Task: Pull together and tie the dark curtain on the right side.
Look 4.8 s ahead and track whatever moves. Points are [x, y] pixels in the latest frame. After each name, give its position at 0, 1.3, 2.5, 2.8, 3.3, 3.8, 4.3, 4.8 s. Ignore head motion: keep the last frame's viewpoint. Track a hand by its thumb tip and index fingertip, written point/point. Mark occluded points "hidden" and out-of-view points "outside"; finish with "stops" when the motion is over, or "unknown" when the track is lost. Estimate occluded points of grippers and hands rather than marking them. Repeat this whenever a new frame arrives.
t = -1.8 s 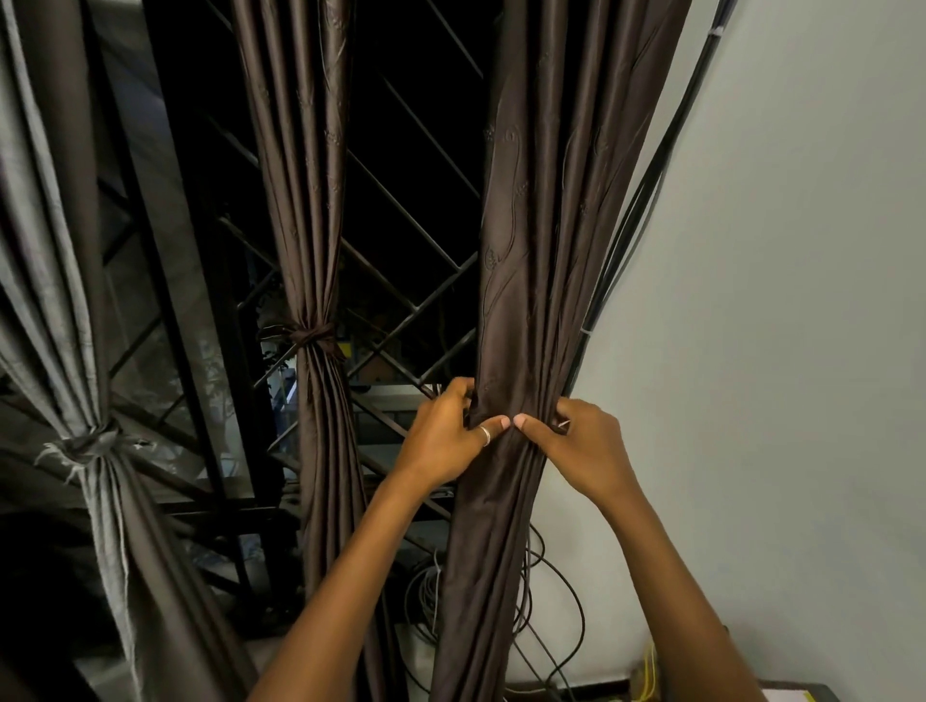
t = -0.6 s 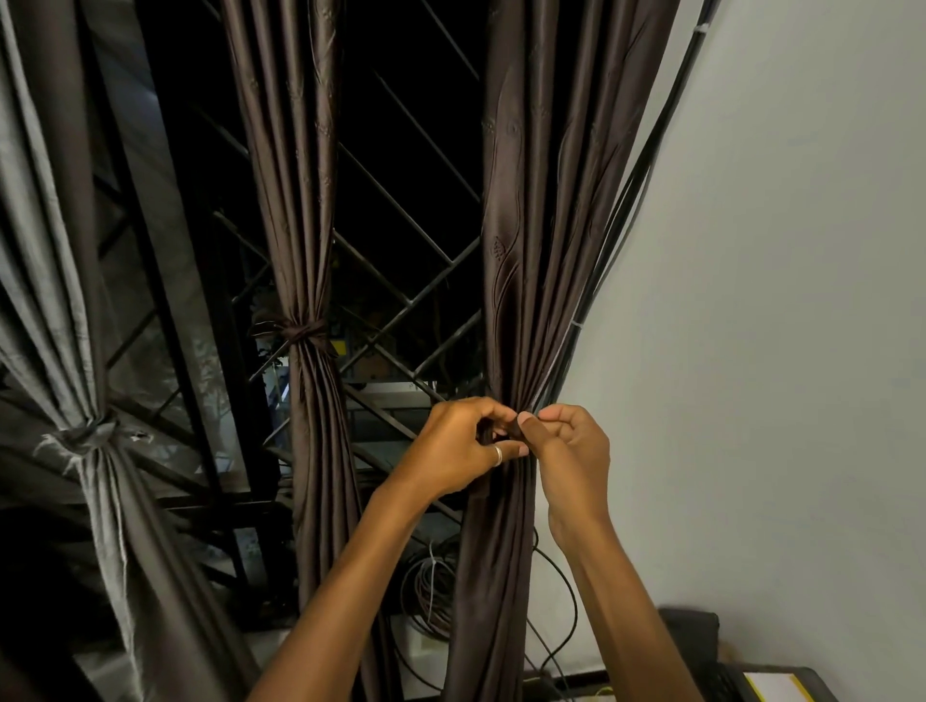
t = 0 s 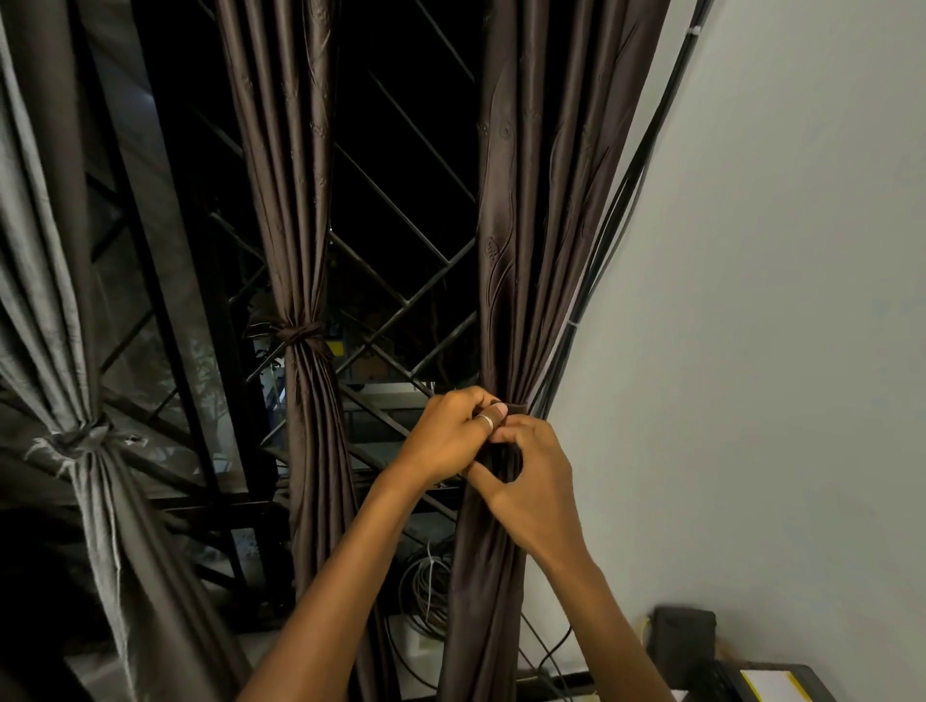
dark fabric curtain tie: [512, 410] [508, 400] [499, 406] [492, 403] [497, 414] stops
left hand: [500, 404]/[505, 417] [487, 421]/[496, 423] [483, 411]/[490, 412] [476, 401]/[478, 404] [482, 412]/[491, 412] [481, 400]/[491, 400] [483, 394]/[491, 397] [483, 394]/[489, 387]
right hand: [467, 466]/[485, 437] [501, 397]/[512, 397] [509, 407]/[503, 403] [482, 426]/[511, 398] [505, 399]/[510, 400] [479, 439]/[486, 416] [487, 423]/[493, 423] [508, 423]/[507, 424]

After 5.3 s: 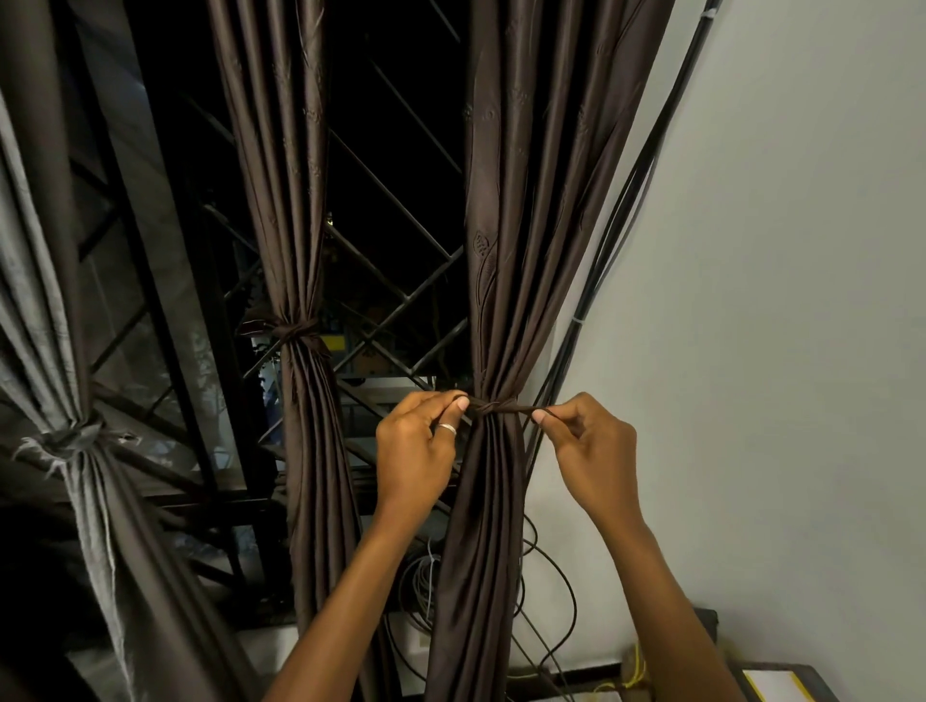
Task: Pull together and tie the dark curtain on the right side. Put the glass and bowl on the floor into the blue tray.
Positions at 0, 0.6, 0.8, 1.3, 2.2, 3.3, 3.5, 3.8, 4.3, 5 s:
dark brown curtain: [508, 340] [501, 336] [506, 330] outside stops
dark fabric curtain tie: [495, 407] [490, 401] [492, 394] [490, 382] hidden hidden hidden hidden hidden hidden
left hand: [456, 400]/[459, 387] [452, 394]/[456, 392] [457, 394]/[455, 384] [397, 470]/[387, 463] outside outside outside outside outside outside
right hand: [539, 414]/[546, 423] [533, 410]/[540, 415] [527, 404]/[536, 405] [458, 474]/[467, 476] outside outside outside outside outside outside

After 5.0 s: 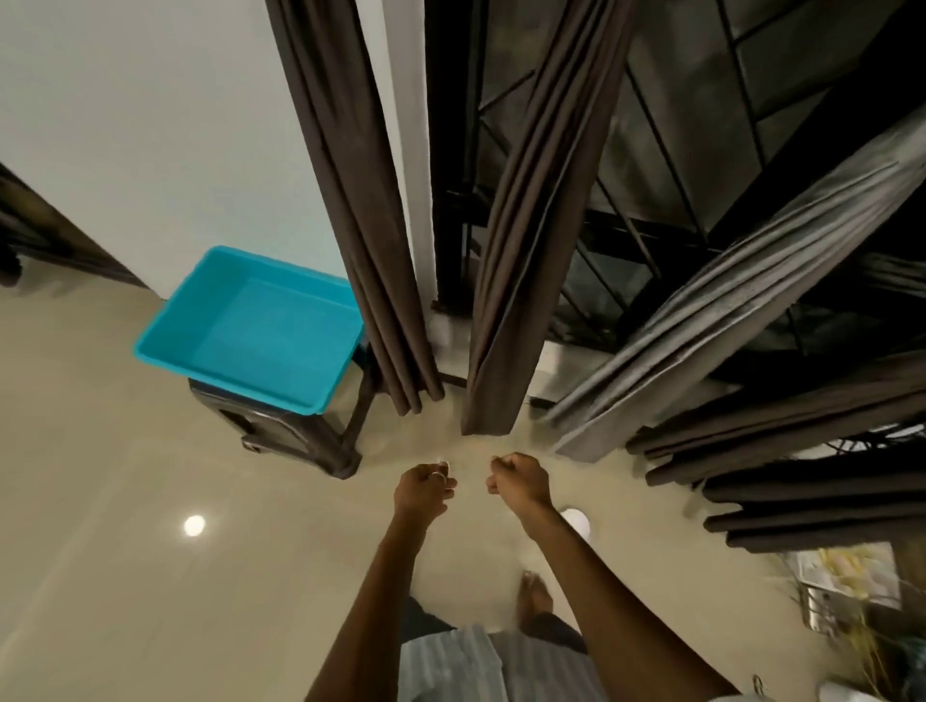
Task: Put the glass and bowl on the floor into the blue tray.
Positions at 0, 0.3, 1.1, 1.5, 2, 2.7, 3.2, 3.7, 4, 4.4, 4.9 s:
clear drinking glass: [440, 469] [440, 469] [440, 469] [440, 469] [440, 469] [440, 470] [437, 456] [401, 451] [344, 438] [235, 410] [190, 358]
left hand: [439, 475]/[446, 475] [383, 466]/[390, 468] [422, 473]/[428, 476] [426, 478]/[430, 482] [430, 470]/[423, 461] [434, 467]/[426, 462] [418, 447]/[418, 442] [375, 447]/[378, 439] [307, 441]/[320, 436] [187, 408]/[196, 407] [150, 352]/[163, 349]
right hand: [496, 458]/[490, 480] [435, 463]/[432, 472] [443, 466]/[447, 465] [448, 474]/[449, 471] [449, 474]/[455, 470] [445, 469]/[446, 469] [444, 452]/[445, 455] [415, 454]/[412, 451] [357, 438]/[354, 432] [232, 414]/[238, 404] [185, 357]/[165, 362]

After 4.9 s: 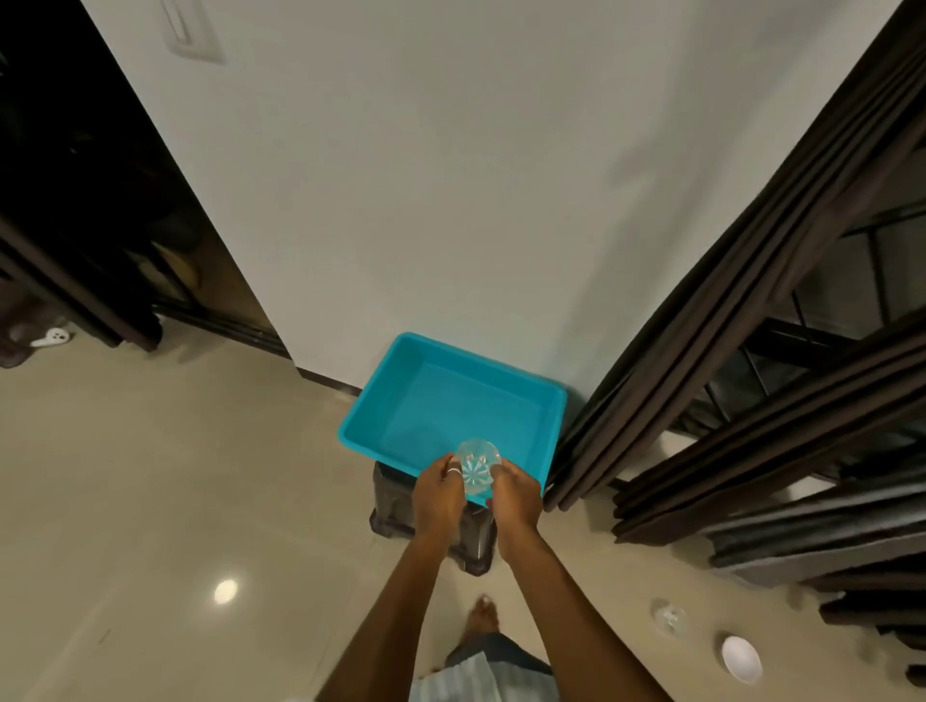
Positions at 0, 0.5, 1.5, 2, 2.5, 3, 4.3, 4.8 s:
clear drinking glass: [476, 466] [461, 425] [421, 365] [425, 371] stops
left hand: [454, 461]/[460, 458] [445, 420]/[443, 420] [409, 362]/[418, 357] [413, 367]/[418, 364] [411, 383]/[416, 385] [441, 410]/[446, 415] [554, 582]/[561, 580] [664, 641]/[666, 636]
right hand: [495, 471]/[482, 476] [477, 424]/[476, 428] [425, 368]/[430, 369] [424, 371]/[427, 370] [434, 379]/[449, 385] [464, 410]/[466, 415] [602, 603]/[593, 603] [734, 695]/[718, 683]

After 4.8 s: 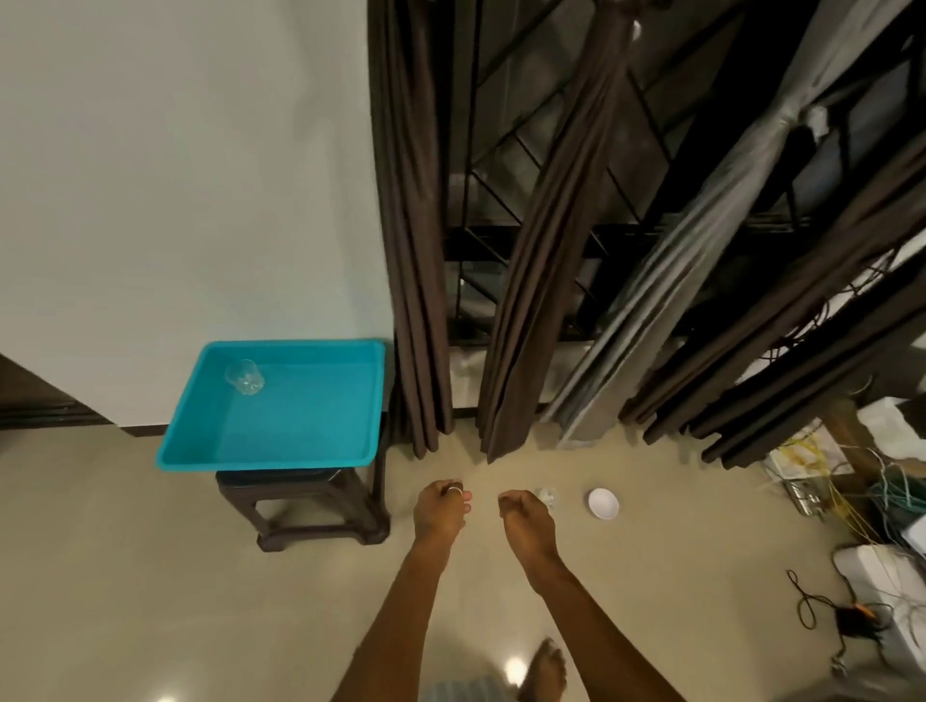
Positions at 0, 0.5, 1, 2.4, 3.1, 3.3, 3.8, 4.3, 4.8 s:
clear drinking glass: [547, 498] [547, 498] [547, 498] [547, 498] [552, 498] [560, 497] [589, 457] [604, 460] [517, 468]
left hand: [456, 491]/[461, 488] [561, 493]/[569, 490] [590, 442]/[595, 440] [554, 497]/[545, 500] [551, 494]/[543, 495] [557, 492]/[550, 488] [586, 459]/[580, 450] [603, 465]/[592, 458] [510, 481]/[504, 470]
right hand: [506, 502]/[497, 501] [601, 513]/[591, 503] [636, 476]/[630, 468] [574, 498]/[569, 495] [560, 495]/[560, 496] [567, 487]/[570, 493] [602, 461]/[604, 456] [617, 459]/[625, 452] [537, 481]/[541, 468]

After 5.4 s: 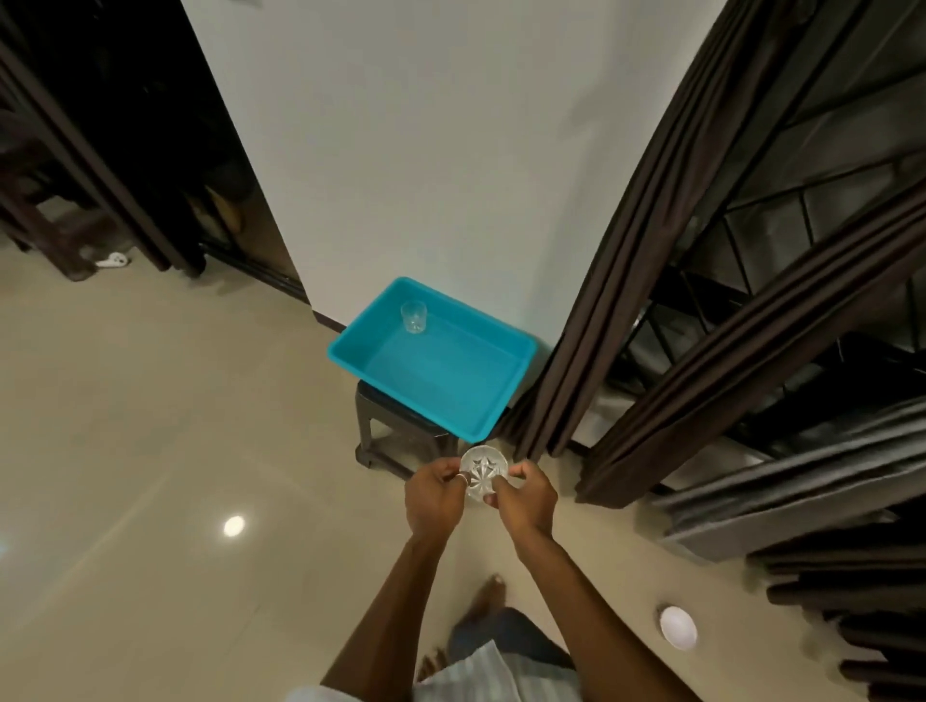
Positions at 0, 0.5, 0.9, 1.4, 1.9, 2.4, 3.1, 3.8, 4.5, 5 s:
clear drinking glass: [483, 472] [462, 387] [459, 362] [435, 326] [447, 329] stops
left hand: [463, 477]/[470, 470] [445, 385]/[451, 384] [442, 346]/[442, 347] [422, 318]/[419, 313] [429, 327]/[443, 321] [434, 326]/[445, 321] [429, 344]/[437, 342] [486, 404]/[494, 406] [499, 457]/[508, 458] [598, 510]/[608, 512]
right hand: [492, 485]/[501, 478] [475, 391]/[482, 392] [474, 363]/[474, 361] [443, 331]/[448, 330] [446, 339]/[459, 333] [446, 336]/[459, 329] [454, 352]/[454, 349] [504, 421]/[505, 415] [529, 471]/[525, 468] [631, 551]/[624, 553]

